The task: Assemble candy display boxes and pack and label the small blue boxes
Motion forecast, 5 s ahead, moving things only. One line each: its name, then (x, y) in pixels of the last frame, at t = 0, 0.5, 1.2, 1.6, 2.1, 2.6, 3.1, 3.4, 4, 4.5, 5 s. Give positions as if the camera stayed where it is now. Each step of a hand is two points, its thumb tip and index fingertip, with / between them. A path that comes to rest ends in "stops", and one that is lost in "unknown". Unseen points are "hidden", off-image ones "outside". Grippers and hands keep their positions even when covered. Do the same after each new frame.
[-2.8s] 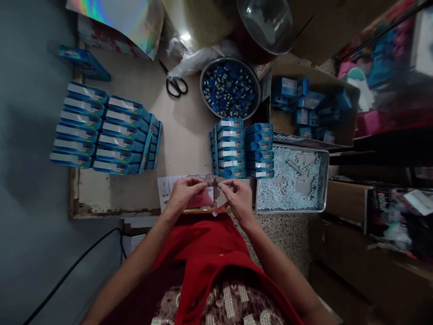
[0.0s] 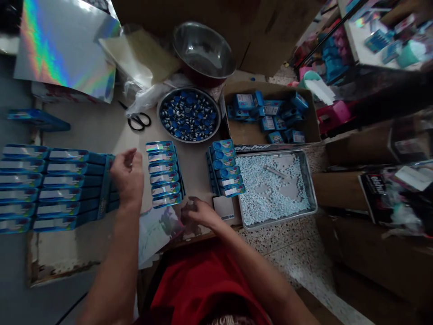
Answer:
holographic sticker sheet: (157, 231) (157, 231) (157, 231) (157, 231) (157, 231) (157, 231) (144, 239) (142, 241) (143, 238) stops
holographic label strip: hidden hidden (228, 183) (225, 173) (225, 172) (228, 174) (228, 174) (228, 174) (228, 174) (228, 174) hidden
holographic label strip: hidden hidden hidden hidden hidden hidden hidden hidden hidden (176, 225) (222, 180)
left hand: (141, 152)/(140, 151) (225, 168)/(224, 162) (221, 182)/(218, 185) (220, 170)/(217, 173) (220, 171)/(216, 173) (203, 201)/(202, 202) (140, 225)/(139, 225) (137, 223)/(140, 224) (135, 223)/(139, 224) (166, 230)/(173, 221) (215, 185)/(214, 187)
right hand: (182, 215)/(183, 204) (235, 164)/(233, 163) (236, 177)/(238, 164) (234, 169)/(239, 163) (233, 169)/(238, 163) unknown

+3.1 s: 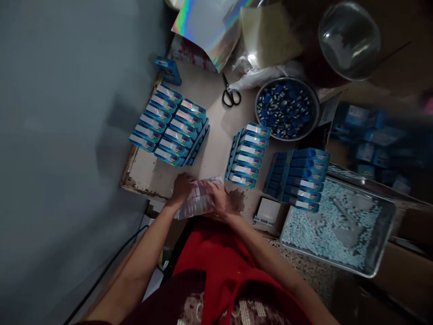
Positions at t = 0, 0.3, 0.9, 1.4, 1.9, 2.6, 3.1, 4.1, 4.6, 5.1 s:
holographic label strip: hidden hidden hidden (247, 205) (310, 189) (309, 172) (314, 173) hidden hidden hidden
left hand: (196, 186)/(194, 184) (196, 183)/(196, 185) (195, 182)/(196, 184) (237, 204)/(236, 199) (302, 190)/(295, 191) (302, 168)/(298, 169) (296, 167)/(284, 161) (306, 160)/(303, 160) (307, 159)/(296, 156) (262, 217)/(257, 215)
right hand: (212, 195)/(207, 184) (203, 188)/(200, 179) (206, 201)/(205, 199) (254, 208)/(253, 210) (320, 186)/(312, 189) (321, 172)/(315, 175) (332, 171)/(335, 179) (328, 163)/(336, 159) (323, 161)/(336, 161) (342, 169)/(350, 168)

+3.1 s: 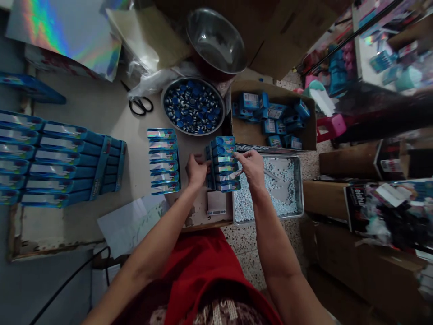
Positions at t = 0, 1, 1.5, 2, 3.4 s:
holographic sticker sheet: (133, 224) (133, 224) (133, 224) (133, 224) (136, 232)
left hand: (213, 158)/(204, 156) (214, 150)/(212, 152) (218, 149)/(212, 148) (198, 216)/(195, 216) (140, 210)/(141, 211)
right hand: (235, 153)/(241, 159) (228, 148)/(234, 143) (228, 146)/(238, 143) (239, 150)/(246, 146) (153, 219)/(143, 210)

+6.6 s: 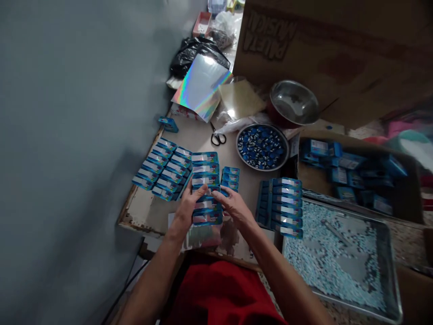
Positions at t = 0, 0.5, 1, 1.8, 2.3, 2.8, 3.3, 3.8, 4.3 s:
holographic sticker sheet: (198, 234) (198, 234) (198, 234) (198, 234) (198, 234) (198, 234) (198, 234) (189, 232) (186, 239)
bundle of blue candy boxes: (206, 188) (146, 160) stops
holographic label strip: hidden hidden (209, 192) (225, 171) (225, 169) (226, 169) stops
left hand: (205, 186)/(201, 178) (148, 154)/(151, 154) (201, 195)/(201, 193) (218, 172)/(218, 173) (219, 168)/(219, 169) (222, 169)/(221, 171) (208, 195)/(208, 195) (194, 217)/(194, 216) (199, 217)/(200, 218)
right hand: (212, 191)/(214, 186) (167, 165)/(166, 176) (219, 171)/(214, 176) (233, 171)/(238, 163) (233, 168)/(239, 160) (234, 168)/(241, 162) (238, 181)/(241, 176) (214, 222)/(209, 207) (205, 218)/(201, 212)

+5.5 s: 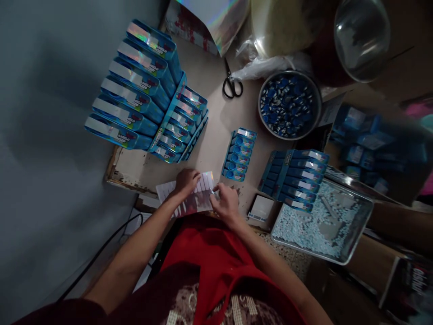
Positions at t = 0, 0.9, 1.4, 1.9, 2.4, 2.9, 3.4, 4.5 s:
holographic label strip: hidden (228, 177) (229, 177) (231, 170) (238, 142) (239, 140) (242, 141) (242, 141)
left hand: (200, 177)/(200, 176) (226, 185)/(226, 174) (214, 165)/(221, 170) (223, 161)/(224, 169) (234, 139)/(230, 142) (233, 136)/(230, 139) (225, 143)/(220, 140) (234, 154)/(229, 156)
right hand: (213, 194)/(213, 192) (234, 175)/(235, 177) (234, 179)/(238, 184) (237, 172)/(241, 177) (245, 144)/(246, 150) (244, 140)/(247, 146) (252, 142)/(258, 147) (248, 156)/(255, 152)

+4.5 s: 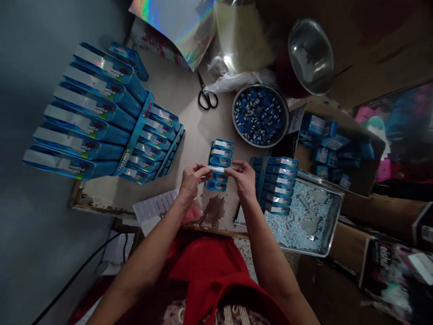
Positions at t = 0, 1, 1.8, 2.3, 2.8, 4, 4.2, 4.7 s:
holographic sticker sheet: (167, 210) (167, 210) (173, 210) (170, 216) (174, 220) (186, 234) (183, 235) (192, 226)
left hand: (212, 168)/(208, 169) (212, 158)/(209, 160) (157, 205)/(150, 199) (145, 226)/(139, 229) (152, 235)/(150, 226) (179, 215)/(178, 211) (184, 214)/(183, 215) (177, 203)/(172, 203)
right hand: (226, 169)/(232, 163) (223, 158)/(233, 154) (199, 210)/(199, 207) (196, 209)/(198, 206) (197, 222)/(194, 206) (187, 216)/(186, 216) (199, 213)/(196, 213) (215, 211)/(215, 210)

